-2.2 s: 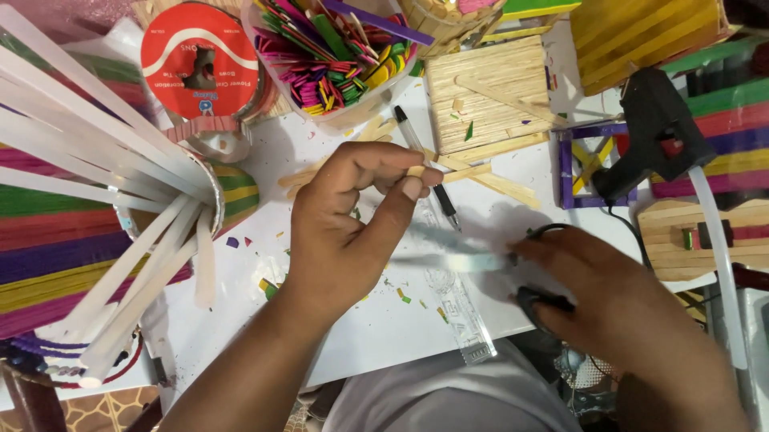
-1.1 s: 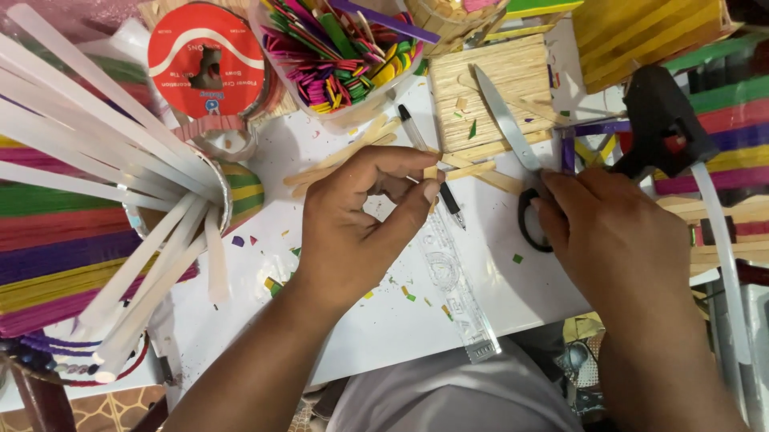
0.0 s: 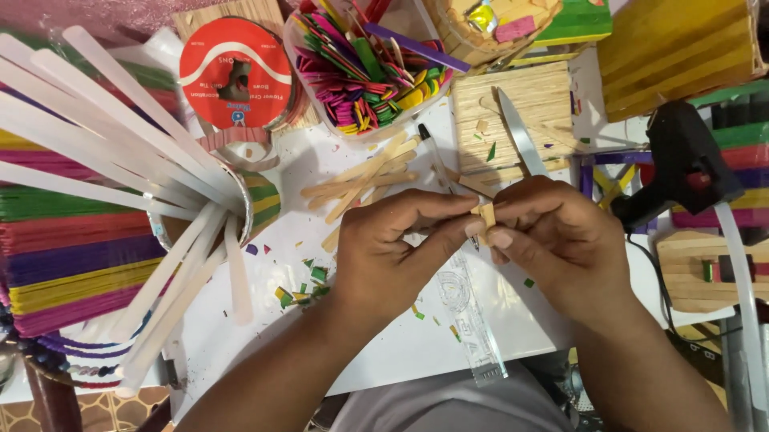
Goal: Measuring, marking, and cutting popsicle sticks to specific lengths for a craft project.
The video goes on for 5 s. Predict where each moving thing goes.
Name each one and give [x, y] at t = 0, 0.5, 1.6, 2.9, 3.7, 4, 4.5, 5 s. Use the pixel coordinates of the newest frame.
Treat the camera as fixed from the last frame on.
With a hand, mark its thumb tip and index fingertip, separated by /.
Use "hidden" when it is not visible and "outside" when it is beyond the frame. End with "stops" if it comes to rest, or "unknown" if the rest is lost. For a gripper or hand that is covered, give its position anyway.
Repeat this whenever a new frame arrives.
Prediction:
short cut popsicle stick piece: [484, 212] [488, 214] [472, 201] hidden [442, 214] [445, 208] stops
short cut popsicle stick piece: [490, 224] [496, 229] [491, 228] [522, 206] [480, 182] [474, 188] stops
clear plastic ruler: [465, 310] [465, 310] [465, 310] [465, 310] [459, 280] [458, 277] [459, 275] [459, 269]
left hand: [473, 225]/[471, 204] [481, 234]/[482, 205] [461, 210]/[458, 188] [436, 215]/[445, 207] [433, 210]/[427, 203] [438, 205]/[432, 200] [449, 218]/[439, 191] [447, 210]/[439, 188]
right hand: [495, 239]/[497, 219] [505, 236]/[508, 220] [489, 246]/[501, 230] [516, 214]/[531, 208] [468, 232]/[470, 197] stops

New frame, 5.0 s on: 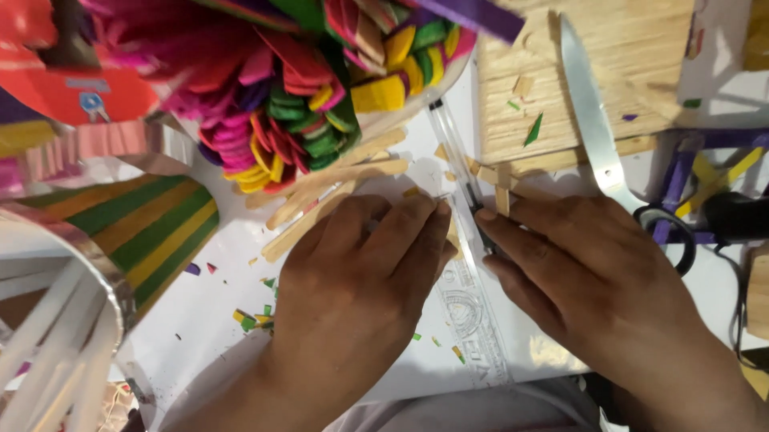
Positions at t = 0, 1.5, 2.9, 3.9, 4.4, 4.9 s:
short cut popsicle stick piece: [453, 234] [452, 229] [461, 286] [448, 260] [443, 255] [442, 237]
short cut popsicle stick piece: [502, 197] [505, 197] [517, 249] hidden hidden hidden
clear plastic ruler: [465, 300] [467, 298] [467, 354] [457, 335] [456, 338] [452, 324]
left hand: [451, 237]/[440, 203] [435, 212]/[440, 221] [461, 289]/[472, 270] [441, 231]/[428, 237] [440, 236]/[429, 234] [413, 221]/[422, 235]
right hand: [487, 264]/[487, 215] [490, 259]/[487, 213] [526, 286]/[544, 236] [453, 290]/[449, 272] [463, 289]/[453, 275] [460, 277]/[451, 263]

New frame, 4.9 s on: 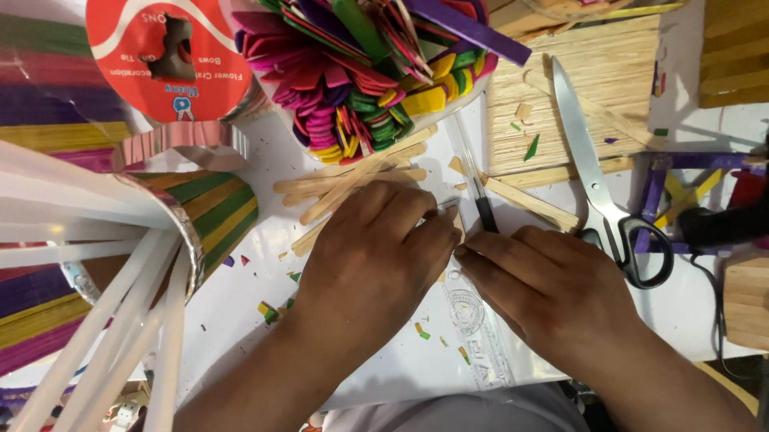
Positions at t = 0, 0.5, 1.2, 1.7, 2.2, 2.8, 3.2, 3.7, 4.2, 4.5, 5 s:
short cut popsicle stick piece: [459, 228] [459, 227] [460, 233] [461, 234] [458, 233] [455, 230] [453, 228] [480, 234] [475, 224] [476, 223] [469, 241]
clear plastic ruler: [467, 302] [467, 299] [469, 297] [468, 297] [468, 295] [466, 303] [467, 302] [468, 311] [471, 310] [461, 314] [460, 333]
left hand: [435, 214]/[442, 227] [451, 218]/[448, 209] [462, 222]/[447, 220] [459, 228]/[445, 216] [456, 230]/[439, 222] [460, 241]/[441, 214] [453, 230]/[443, 213] [458, 244]/[420, 233] [447, 271]/[426, 227] [437, 277]/[435, 222] [433, 277]/[440, 219]
right hand: [473, 267]/[465, 255] [471, 263]/[460, 249] [501, 249]/[494, 236] [498, 248]/[493, 235] [499, 248]/[494, 234] [495, 250]/[493, 239] [495, 249]/[493, 238] [479, 264]/[491, 267] [481, 255]/[480, 242] [470, 262]/[479, 238] [477, 268]/[471, 232]

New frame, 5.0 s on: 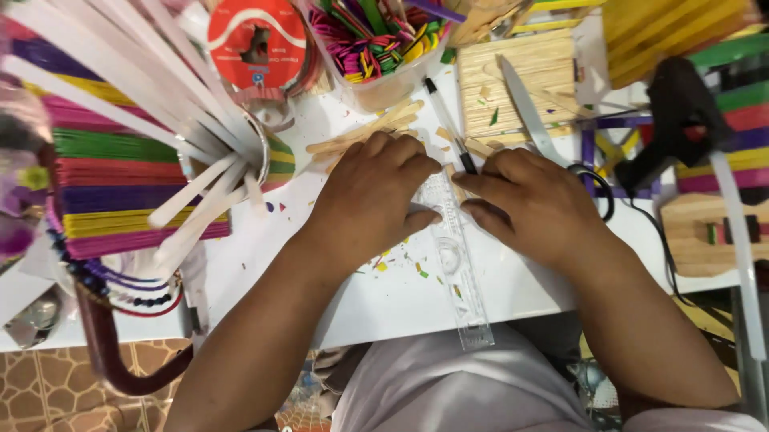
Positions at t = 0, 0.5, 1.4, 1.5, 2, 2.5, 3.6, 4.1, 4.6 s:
clear pen with black grip: [452, 130] [452, 130] [452, 130] [452, 130] [459, 137] [458, 134] [460, 144] stops
left hand: [432, 221]/[434, 171] [432, 228]/[436, 176] [434, 240]/[442, 169] [434, 241]/[454, 172] [435, 236]/[456, 176] [434, 240]/[449, 173] [434, 236]/[457, 176] [432, 231]/[457, 178] [436, 235]/[443, 171]
right hand: [464, 207]/[458, 178] [464, 216]/[460, 189] [460, 215]/[458, 180] [465, 213]/[456, 176] [481, 199]/[478, 187] [472, 194]/[482, 184] [480, 203]/[479, 185] [486, 199]/[495, 194] [465, 201]/[464, 175]

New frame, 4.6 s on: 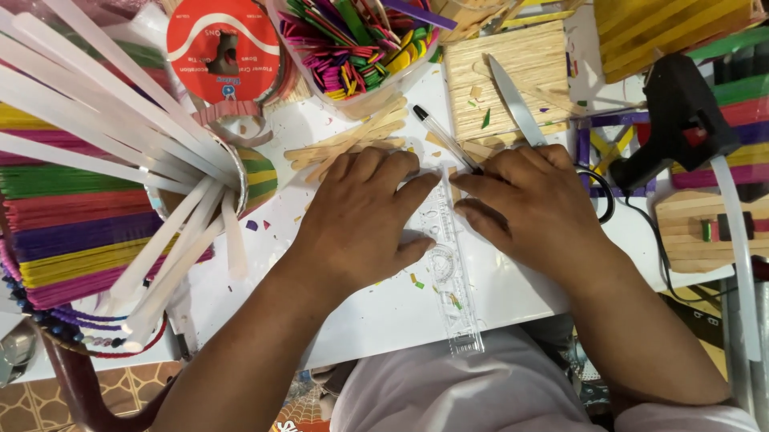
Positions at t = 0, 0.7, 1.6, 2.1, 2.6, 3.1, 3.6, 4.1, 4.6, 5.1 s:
left hand: [429, 244]/[433, 176] [429, 241]/[433, 174] [429, 244]/[433, 169] [429, 242]/[438, 174] [426, 240]/[444, 197] stops

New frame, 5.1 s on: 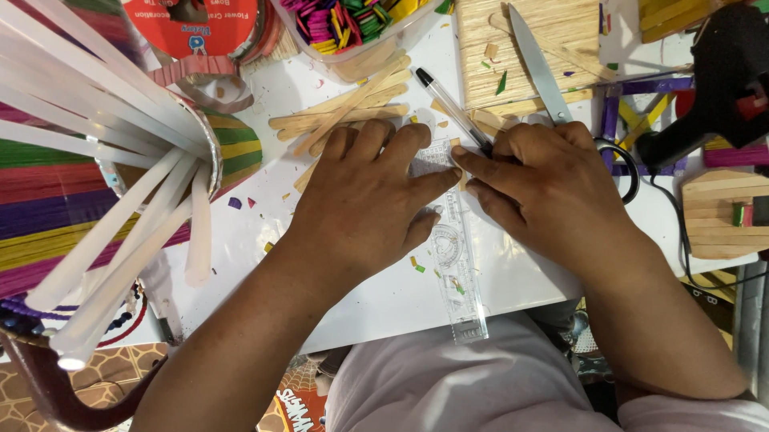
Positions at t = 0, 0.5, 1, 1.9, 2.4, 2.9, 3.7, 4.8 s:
short cut popsicle stick piece: [461, 168] [462, 167] [459, 163] [471, 165] [480, 162] [460, 165] [464, 172] [460, 172]
clear pen with black grip: [457, 113] [457, 113] [462, 116] [462, 113] [470, 130] [467, 126] [463, 122] [465, 128]
left hand: [426, 214]/[453, 176] [428, 215]/[452, 177] [423, 211]/[440, 182] [427, 218]/[429, 181] [424, 217]/[431, 165] [423, 221]/[446, 165] [426, 221]/[427, 162] [425, 222]/[432, 162]
right hand: [476, 184]/[458, 156] [473, 181]/[458, 158] [494, 179]/[477, 161] [471, 192]/[470, 155] [517, 178]/[523, 194] [498, 195]/[500, 188] [475, 183]/[457, 159] [475, 187]/[452, 155]

